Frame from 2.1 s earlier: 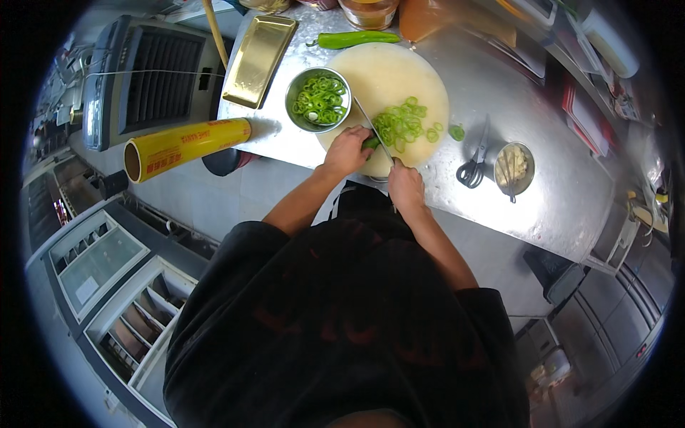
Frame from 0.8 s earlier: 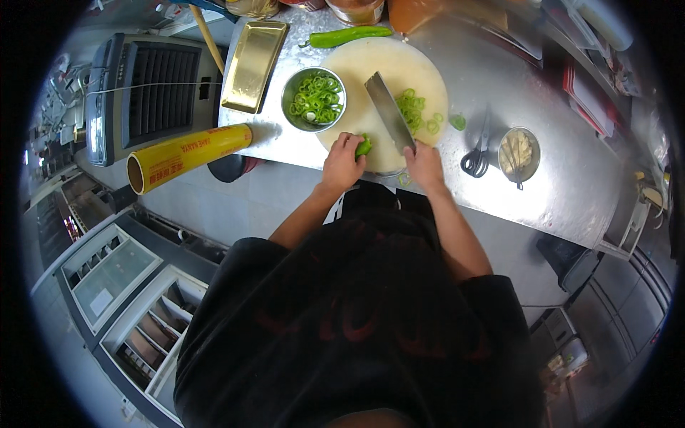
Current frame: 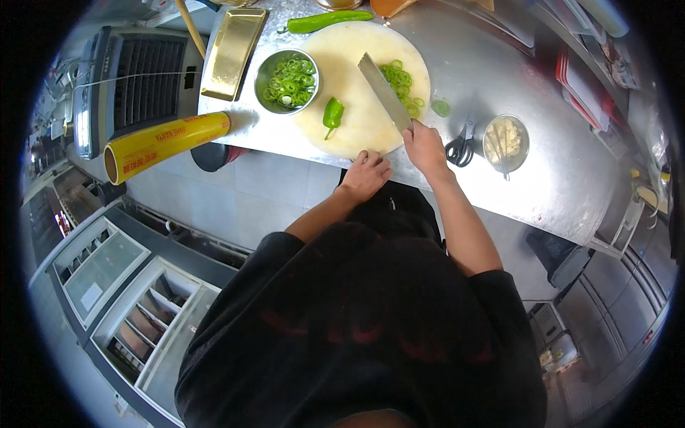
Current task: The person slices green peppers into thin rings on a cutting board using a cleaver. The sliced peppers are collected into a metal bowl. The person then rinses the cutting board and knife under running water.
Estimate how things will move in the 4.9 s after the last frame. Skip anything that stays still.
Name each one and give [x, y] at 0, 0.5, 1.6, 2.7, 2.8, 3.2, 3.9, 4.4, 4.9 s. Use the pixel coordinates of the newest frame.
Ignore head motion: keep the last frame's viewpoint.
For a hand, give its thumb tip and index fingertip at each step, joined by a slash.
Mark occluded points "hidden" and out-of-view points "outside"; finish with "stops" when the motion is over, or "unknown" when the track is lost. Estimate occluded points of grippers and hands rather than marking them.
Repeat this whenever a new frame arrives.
steel cleaver: [386, 94] [382, 97] [385, 128] [436, 137] [441, 134] [443, 127] [422, 100] [324, 83] [380, 77]
pile of green pepper rings: [398, 86] [398, 86] [398, 86] [401, 91] [401, 90] [402, 88] [411, 92] [294, 71] hidden
left hand: [381, 177]/[382, 171] [380, 171]/[381, 168] [388, 99]/[386, 89] [406, 96]/[399, 72] [407, 93]/[400, 70] [404, 96]/[394, 67] [427, 106]/[418, 78] [329, 81]/[310, 58] [297, 89]/[295, 75]
right hand: [406, 132]/[410, 129] [407, 135]/[408, 129] [410, 158]/[412, 152] [445, 168]/[434, 185] [447, 167]/[436, 184] [450, 157]/[440, 174] [423, 141]/[413, 155] [341, 112]/[341, 135] [383, 123]/[390, 134]

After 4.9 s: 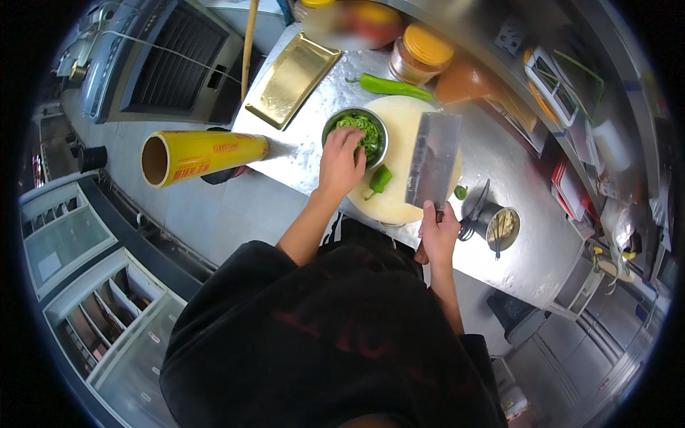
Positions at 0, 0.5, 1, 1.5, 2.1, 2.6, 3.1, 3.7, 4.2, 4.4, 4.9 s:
steel cleaver: [433, 163] [430, 191] [430, 188] [426, 176] [425, 181] [417, 176] [419, 181] [414, 167] [417, 176] [411, 163] [417, 172]
short cut green pepper with stem: [380, 180] [380, 180] [381, 180] [415, 174] stops
metal bowl of pepper rings: [355, 138] [351, 140] [391, 110] stops
left hand: [360, 149]/[363, 136] [329, 157]/[307, 142] [372, 168]/[367, 155] [405, 184]/[408, 166] [404, 180]/[408, 167] [404, 180]/[407, 168] [406, 181]/[404, 168] [404, 180]/[405, 168] [406, 182]/[407, 170] [404, 182]/[405, 169] [399, 182]/[403, 169]
right hand: [427, 202]/[428, 211] [426, 229]/[431, 222] [428, 226]/[427, 222] [424, 214]/[424, 214] [430, 225]/[429, 222] [422, 215]/[420, 214] [424, 219]/[424, 219] [418, 206]/[418, 204] [421, 216]/[420, 216] [414, 205]/[413, 204] [420, 213]/[420, 213]

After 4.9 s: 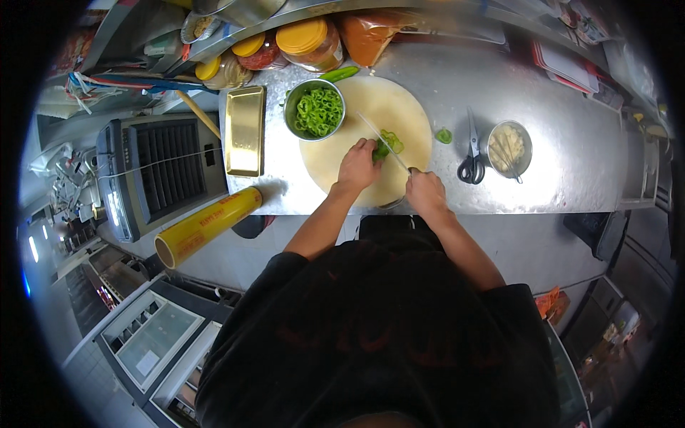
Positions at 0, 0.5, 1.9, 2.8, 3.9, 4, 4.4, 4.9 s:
steel cleaver: [385, 143] [391, 153] [381, 140] [380, 139] [389, 156] [388, 157] [378, 140] [388, 158]
right hand: [411, 180]/[412, 179] [417, 194]/[419, 194] [402, 176]/[403, 174] [400, 177]/[402, 174] [411, 195]/[412, 190] [413, 197]/[415, 194] [400, 177]/[401, 174] [413, 198]/[413, 192]

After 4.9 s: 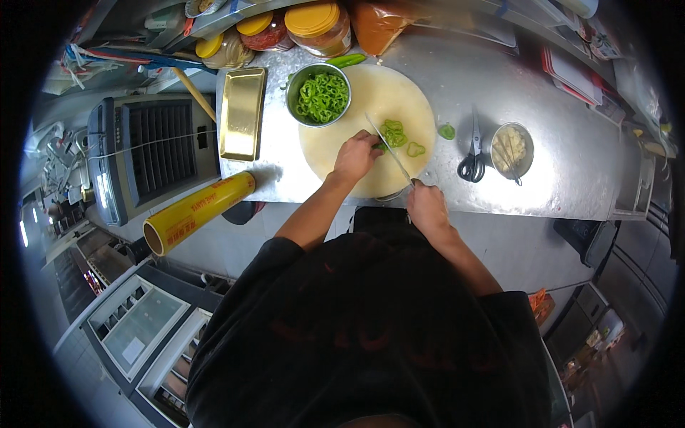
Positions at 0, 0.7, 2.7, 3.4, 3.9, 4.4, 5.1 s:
steel cleaver: [390, 150] [378, 132] [387, 152] [388, 155] [377, 136] [389, 154] [375, 138]
right hand: [413, 191]/[413, 185] [399, 171]/[398, 171] [407, 194]/[409, 195] [408, 197]/[412, 197] [395, 175]/[397, 175] [408, 198]/[412, 197] [392, 177]/[396, 177]

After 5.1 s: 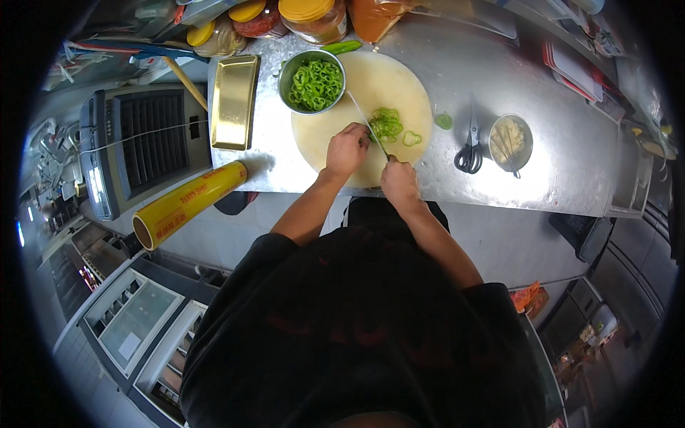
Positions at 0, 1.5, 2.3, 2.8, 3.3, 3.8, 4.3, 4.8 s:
steel cleaver: [369, 126] [375, 139] [372, 128] [388, 141] [477, 178] [440, 147] [416, 143] [367, 111]
short cut green pepper with stem: [368, 135] [367, 134] [355, 141] [346, 144] [451, 141] stops
pile of green pepper rings: [386, 124] [386, 124] [386, 124] [386, 124] [386, 124] [395, 130] [408, 135] [330, 84]
left hand: [365, 139]/[366, 132] [362, 138]/[364, 130] [350, 144]/[346, 139] [341, 147]/[338, 144] [429, 133]/[430, 119] [406, 134]/[389, 110] [426, 140]/[411, 121] [351, 78]/[337, 68]
right hand: [387, 166]/[390, 167] [396, 183]/[397, 184] [389, 166]/[391, 167] [403, 181]/[405, 182] [473, 209]/[471, 221] [456, 170]/[453, 186] [426, 170]/[421, 186] [383, 138]/[381, 157]

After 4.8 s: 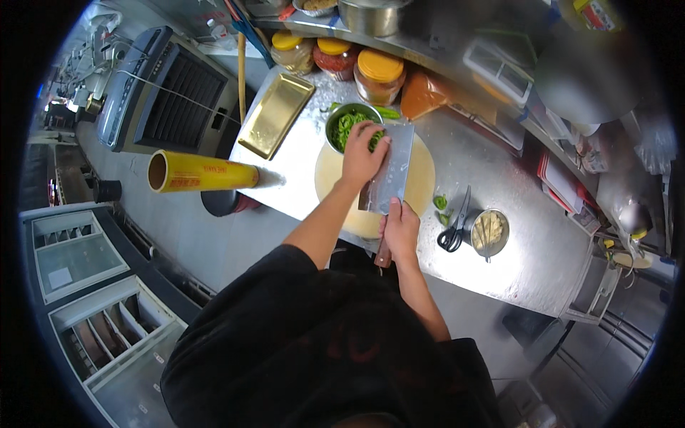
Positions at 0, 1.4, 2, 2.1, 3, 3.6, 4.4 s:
steel cleaver: [390, 171] [422, 196] [425, 195] [424, 192] [442, 207] [436, 228] [393, 224]
left hand: [388, 141]/[381, 129] [277, 179]/[279, 181] [140, 311]/[137, 285] [192, 328]/[186, 308] [302, 293]/[303, 293] [290, 227]/[291, 223] [412, 212]/[415, 208]
right hand: [394, 197]/[386, 212] [414, 230]/[419, 226] [422, 230]/[428, 226] [424, 231]/[429, 216] [459, 241]/[455, 230] [457, 264]/[447, 253] [422, 271]/[408, 254]

